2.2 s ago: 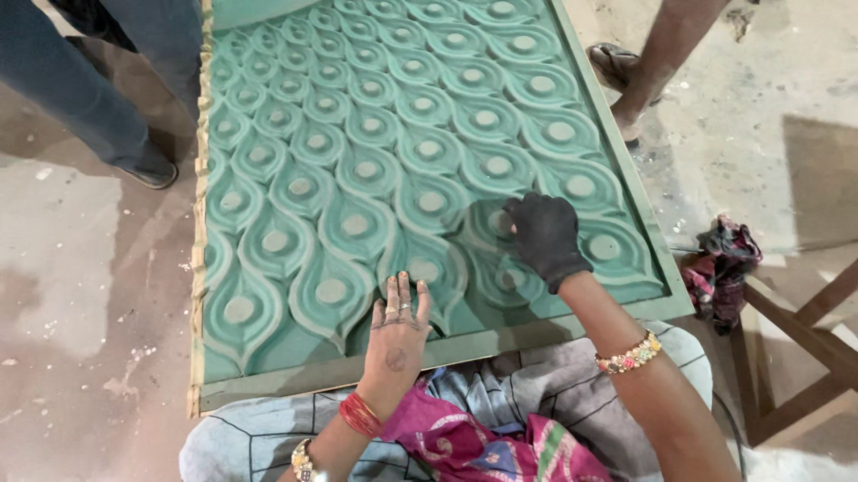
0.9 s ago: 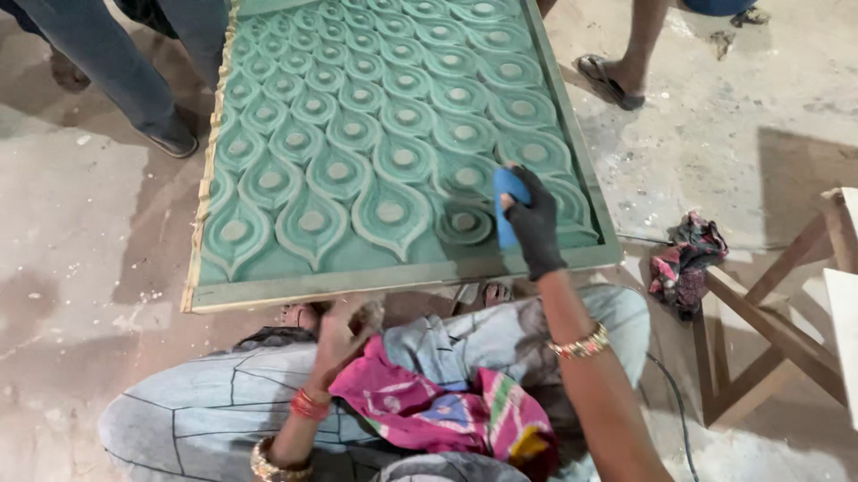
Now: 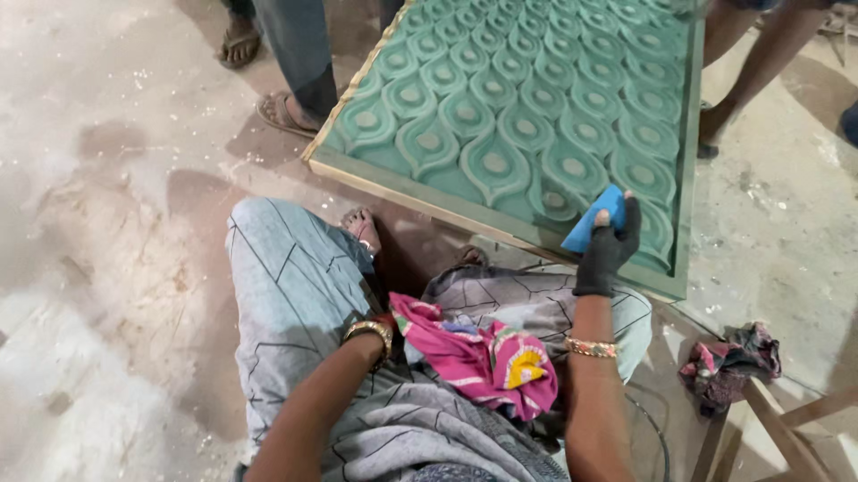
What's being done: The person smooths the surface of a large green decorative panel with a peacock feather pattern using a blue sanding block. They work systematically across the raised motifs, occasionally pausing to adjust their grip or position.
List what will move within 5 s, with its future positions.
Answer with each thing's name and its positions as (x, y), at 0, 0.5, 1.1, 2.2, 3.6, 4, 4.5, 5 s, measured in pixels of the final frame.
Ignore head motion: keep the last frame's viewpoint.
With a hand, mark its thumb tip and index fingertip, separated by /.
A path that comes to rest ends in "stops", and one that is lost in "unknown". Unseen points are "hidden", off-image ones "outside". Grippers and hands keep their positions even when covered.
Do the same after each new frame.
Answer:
blue sanding block: (594, 221) (585, 219) (572, 223) stops
left hand: (398, 336)/(396, 323) (429, 355)/(433, 339) (437, 361)/(455, 345) (442, 244)/(461, 199) (458, 324)/(478, 285) (456, 328)/(475, 291) (455, 335)/(476, 297) (451, 333)/(474, 296)
right hand: (601, 210)/(630, 196) (588, 211)/(614, 197) (574, 213)/(600, 200) (565, 216)/(589, 204) stops

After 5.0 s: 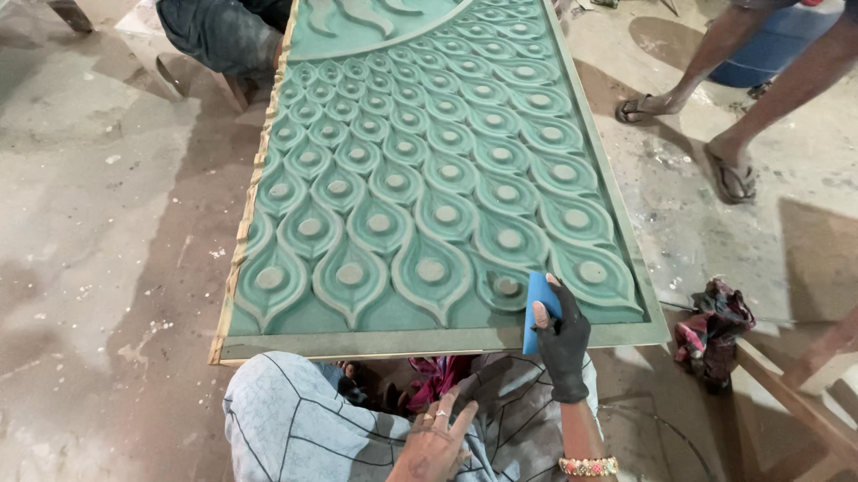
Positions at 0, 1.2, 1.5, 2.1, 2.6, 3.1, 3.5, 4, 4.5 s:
blue sanding block: (540, 311) (595, 280) (589, 280) (590, 281) (589, 280) (590, 281) (590, 282) (590, 283) (606, 302)
left hand: (466, 458)/(472, 404) (381, 328)/(363, 277) (388, 350)/(380, 297) (390, 350)/(381, 299) (390, 350)/(381, 298) (390, 351)/(380, 300) (390, 352)/(380, 301) (391, 352)/(380, 302) (388, 363)/(378, 311)
right hand: (535, 302)/(550, 279) (595, 265)/(613, 245) (586, 268)/(605, 249) (585, 267)/(603, 251) (586, 269)/(602, 252) (586, 268)/(602, 252) (587, 269)/(603, 251) (587, 271)/(604, 253) (611, 287)/(631, 273)

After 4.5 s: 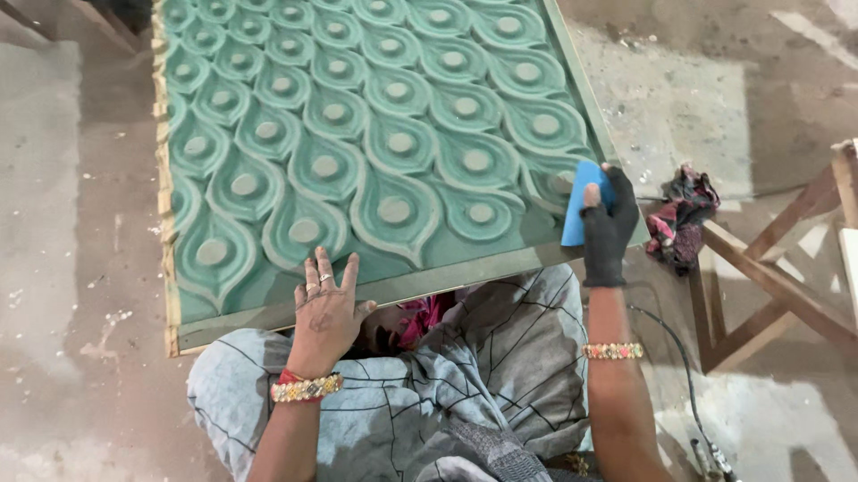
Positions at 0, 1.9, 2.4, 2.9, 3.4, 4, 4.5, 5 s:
blue sanding block: (585, 202) hidden hidden (571, 145) (608, 174) (576, 151) (593, 161) (575, 187)
left hand: (373, 304)/(351, 254) (403, 262)/(378, 219) (397, 276)/(373, 228) (392, 288)/(373, 235) stops
right hand: (589, 186)/(607, 168) (555, 143)/(565, 132) (564, 162)/(555, 158) (574, 154)/(566, 132) (608, 175)/(599, 166) (567, 160)/(570, 145) (593, 165)/(594, 156) (571, 186)/(573, 178)

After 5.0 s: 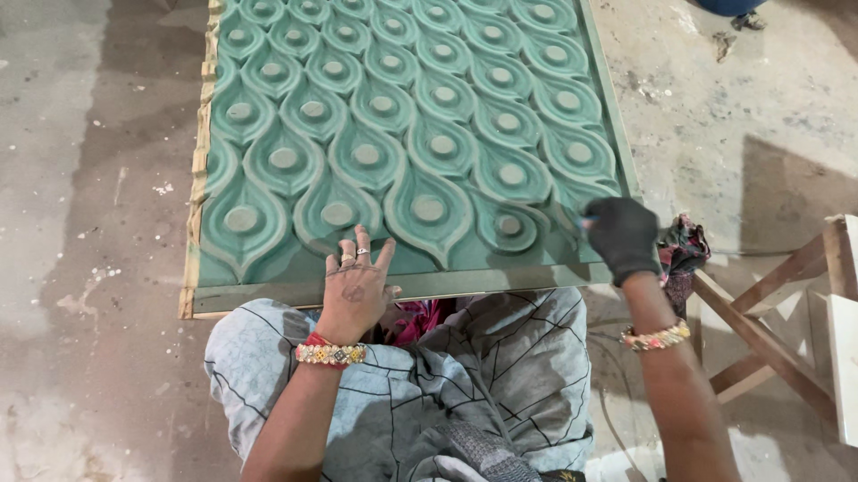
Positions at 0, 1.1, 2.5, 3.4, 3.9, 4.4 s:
blue sanding block: (587, 222) hidden hidden (566, 158) hidden hidden
left hand: (397, 292)/(389, 239) (396, 291)/(389, 238) (399, 286)/(390, 235) (400, 281)/(389, 237) (400, 280)/(389, 236) (405, 277)/(389, 237)
right hand: (584, 221)/(587, 214) (578, 211)/(576, 212) (629, 206)/(616, 206) (554, 166)/(565, 153) (530, 160)/(534, 154) (497, 144)/(497, 143)

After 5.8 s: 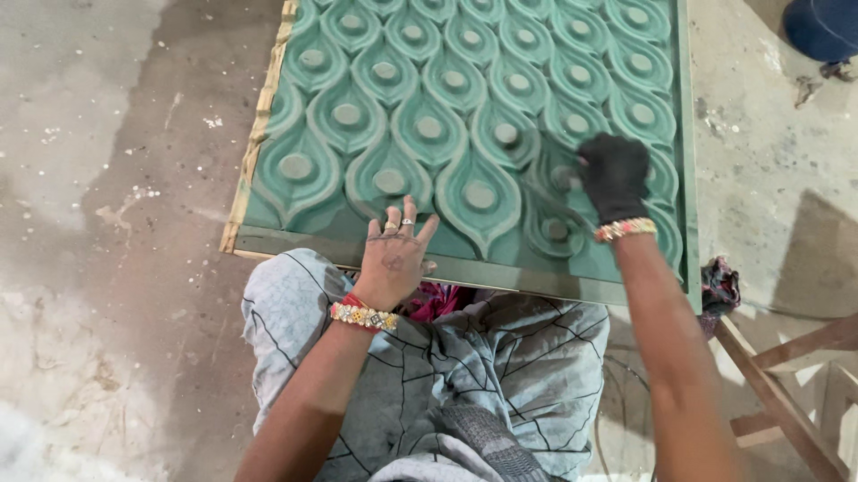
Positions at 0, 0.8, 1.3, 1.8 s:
right hand: (579, 163)/(580, 158) (614, 179)/(612, 181) (608, 178)/(604, 181) (562, 199)/(564, 196)

